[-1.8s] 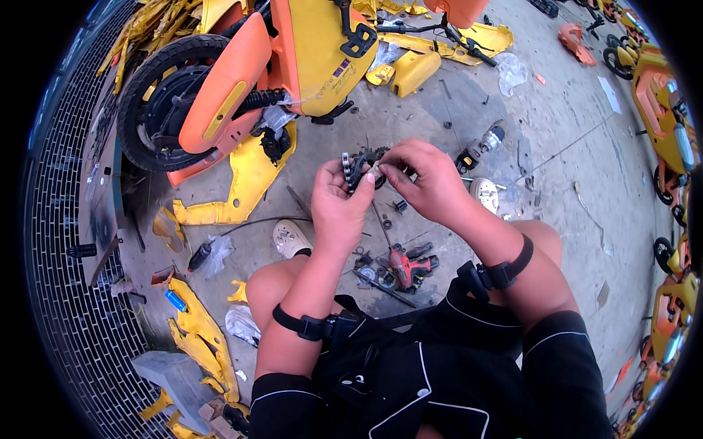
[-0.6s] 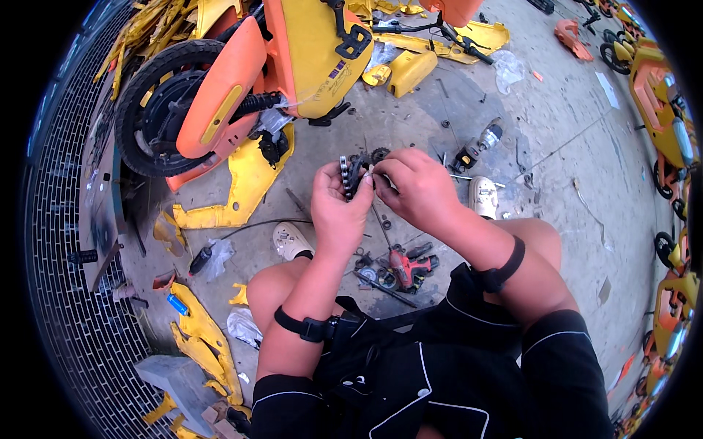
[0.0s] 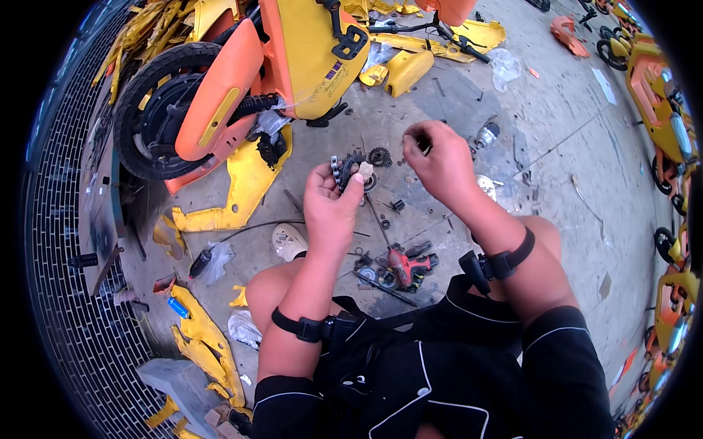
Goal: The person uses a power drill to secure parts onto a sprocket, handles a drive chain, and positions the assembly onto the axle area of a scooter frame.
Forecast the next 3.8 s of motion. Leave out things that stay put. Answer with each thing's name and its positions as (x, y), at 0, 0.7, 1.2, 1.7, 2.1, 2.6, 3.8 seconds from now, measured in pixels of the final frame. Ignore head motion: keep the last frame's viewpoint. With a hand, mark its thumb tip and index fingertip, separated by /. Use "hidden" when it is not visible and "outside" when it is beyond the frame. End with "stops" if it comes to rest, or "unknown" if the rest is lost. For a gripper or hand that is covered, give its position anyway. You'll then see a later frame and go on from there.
black toothed sprocket: (351, 169) (351, 167) (358, 167) (354, 167) (356, 166) (358, 178) (366, 198)
short silver drive chain: (336, 169) (339, 165) (347, 162) (340, 164) (339, 164) (347, 169) (358, 171)
small ring bearing: (368, 180) (369, 179) (375, 182) (369, 179) (368, 178) hidden (373, 199)
left hand: (358, 175)/(342, 163) (357, 173)/(348, 161) (361, 175)/(355, 161) (358, 173)/(349, 160) (360, 175)/(349, 159) (368, 178)/(353, 163) (363, 174)/(368, 173)
right hand: (406, 147)/(410, 139) (384, 154)/(382, 150) (385, 167)/(384, 157) (381, 177)/(378, 166) (382, 168)/(378, 163) (375, 177)/(376, 162) (387, 188)/(378, 176)

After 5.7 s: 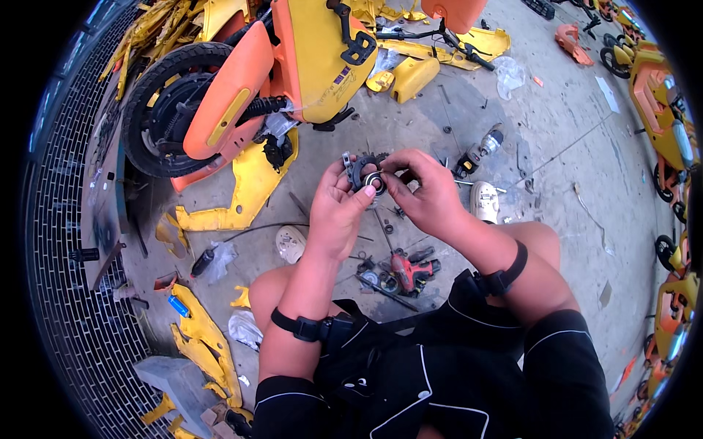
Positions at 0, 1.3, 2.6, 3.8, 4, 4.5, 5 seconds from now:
left hand: (370, 188)/(354, 158) (368, 179)/(367, 159) (377, 185)/(368, 165) stops
right hand: (388, 178)/(388, 163) (390, 172)/(391, 158) (398, 170)/(398, 156) (401, 175)/(399, 160) (395, 177)/(396, 159) (395, 173)/(399, 161) (400, 170)/(401, 157)

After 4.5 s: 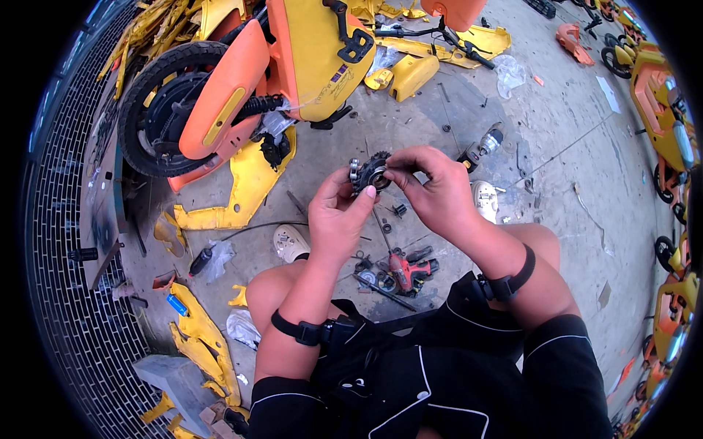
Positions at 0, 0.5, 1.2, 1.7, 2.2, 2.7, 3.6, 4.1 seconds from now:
left hand: (371, 189)/(362, 167) (370, 189)/(363, 167) (373, 188)/(364, 168) (365, 184)/(360, 172) (357, 178)/(357, 165) (369, 186)/(361, 168) stops
right hand: (391, 174)/(395, 162) (396, 171)/(398, 157) (387, 182)/(387, 166) (381, 185)/(383, 171) (377, 181)/(374, 162) (377, 182)/(378, 162) (388, 177)/(392, 169) (386, 178)/(391, 169)

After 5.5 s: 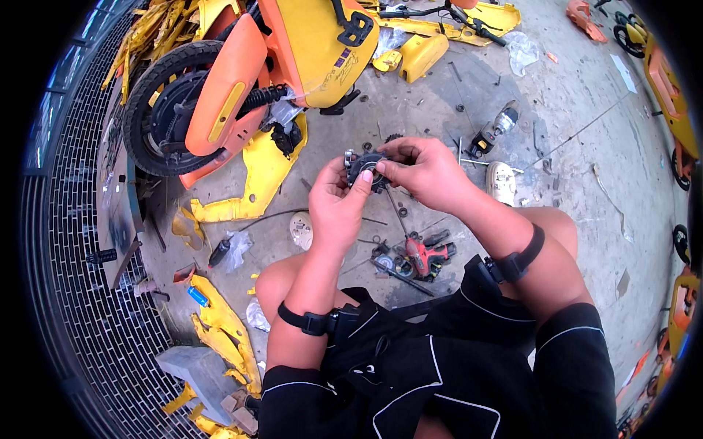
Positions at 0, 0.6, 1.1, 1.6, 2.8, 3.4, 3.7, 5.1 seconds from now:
black toothed sprocket: (369, 170) (364, 170) (364, 179) (369, 195) (355, 168) (379, 165) (386, 167) (378, 174)
short silver drive chain: (348, 164) (349, 168) (356, 172) (360, 178) (329, 157) (347, 170) (345, 163) (367, 168)
small ring bearing: (373, 171) (371, 172) hidden hidden (355, 168) (379, 165) (387, 167) hidden
left hand: (366, 172)/(360, 158) (369, 173)/(358, 162) (375, 177)/(365, 168) (377, 188)/(371, 179) (345, 169)/(343, 153) (349, 173)/(352, 152) (353, 175)/(352, 163) (374, 180)/(366, 160)
right hand: (380, 167)/(378, 154) (387, 168)/(387, 154) (389, 182)/(394, 176) (397, 200)/(397, 192) (397, 160)/(399, 157) (386, 164)/(386, 157) (393, 165)/(392, 158) (385, 178)/(381, 161)

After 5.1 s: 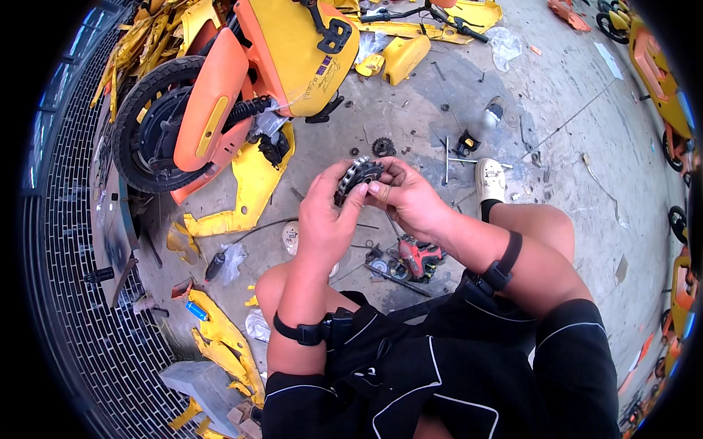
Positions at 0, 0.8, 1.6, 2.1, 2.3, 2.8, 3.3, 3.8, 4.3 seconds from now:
black toothed sprocket: (362, 180) (339, 184) (342, 181) (343, 178) (343, 172) (342, 179) (339, 195) (279, 213) (227, 220)
short silver drive chain: (351, 175) (353, 167) (345, 172) (344, 166) (341, 157) (339, 166) (351, 199) (283, 213) (226, 223)
left hand: (359, 186)/(350, 167) (346, 188)/(337, 171) (345, 184)/(335, 169) (339, 176)/(332, 163) (332, 169)/(326, 158) (325, 178)/(328, 161) (361, 231)/(330, 167) (311, 231)/(271, 187) (249, 216)/(220, 203)
right hand: (370, 183)/(365, 167) (415, 154)/(385, 118) (371, 175)/(368, 160) (363, 188)/(360, 160) (357, 204)/(364, 149) (363, 199)/(361, 175) (357, 225)/(346, 219) (365, 235)/(367, 218) (426, 265)/(426, 246)

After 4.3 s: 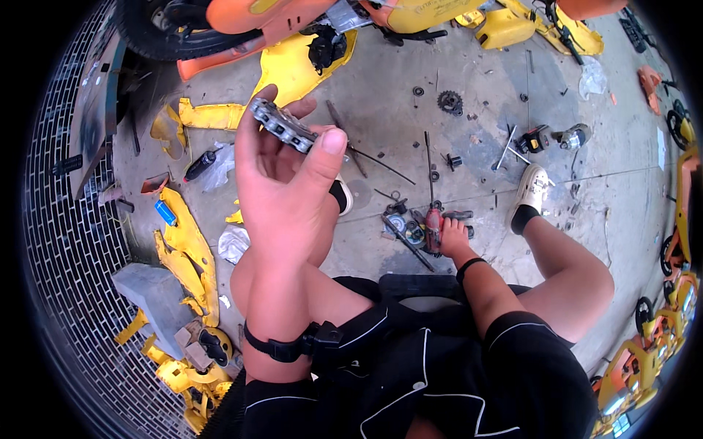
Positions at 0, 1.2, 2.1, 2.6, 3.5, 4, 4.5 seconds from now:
black toothed sprocket: (285, 125) (315, 131) (287, 106) (312, 106) (366, 154) (371, 150) (375, 151)
short silver drive chain: (282, 131) (323, 166) (305, 137) (318, 139) (356, 173) (361, 181) (365, 182)
small ring bearing: hidden (315, 131) (289, 106) (318, 106) (371, 154) (380, 151) (383, 152)
red cordless drill with long bit: (436, 228) (595, 346) (615, 361) (615, 364) (612, 337) stops
left hand: (344, 134)/(275, 89) (233, 133)/(345, 93) (221, 123)/(298, 69) (237, 123)/(324, 64) (292, 201)/(372, 85) (220, 155)/(279, 74) (209, 141)/(235, 78)
right hand: (441, 239)/(448, 220) (551, 316)/(568, 263) (587, 347)/(587, 273) (585, 349)/(586, 279) (586, 325)/(569, 265) stops

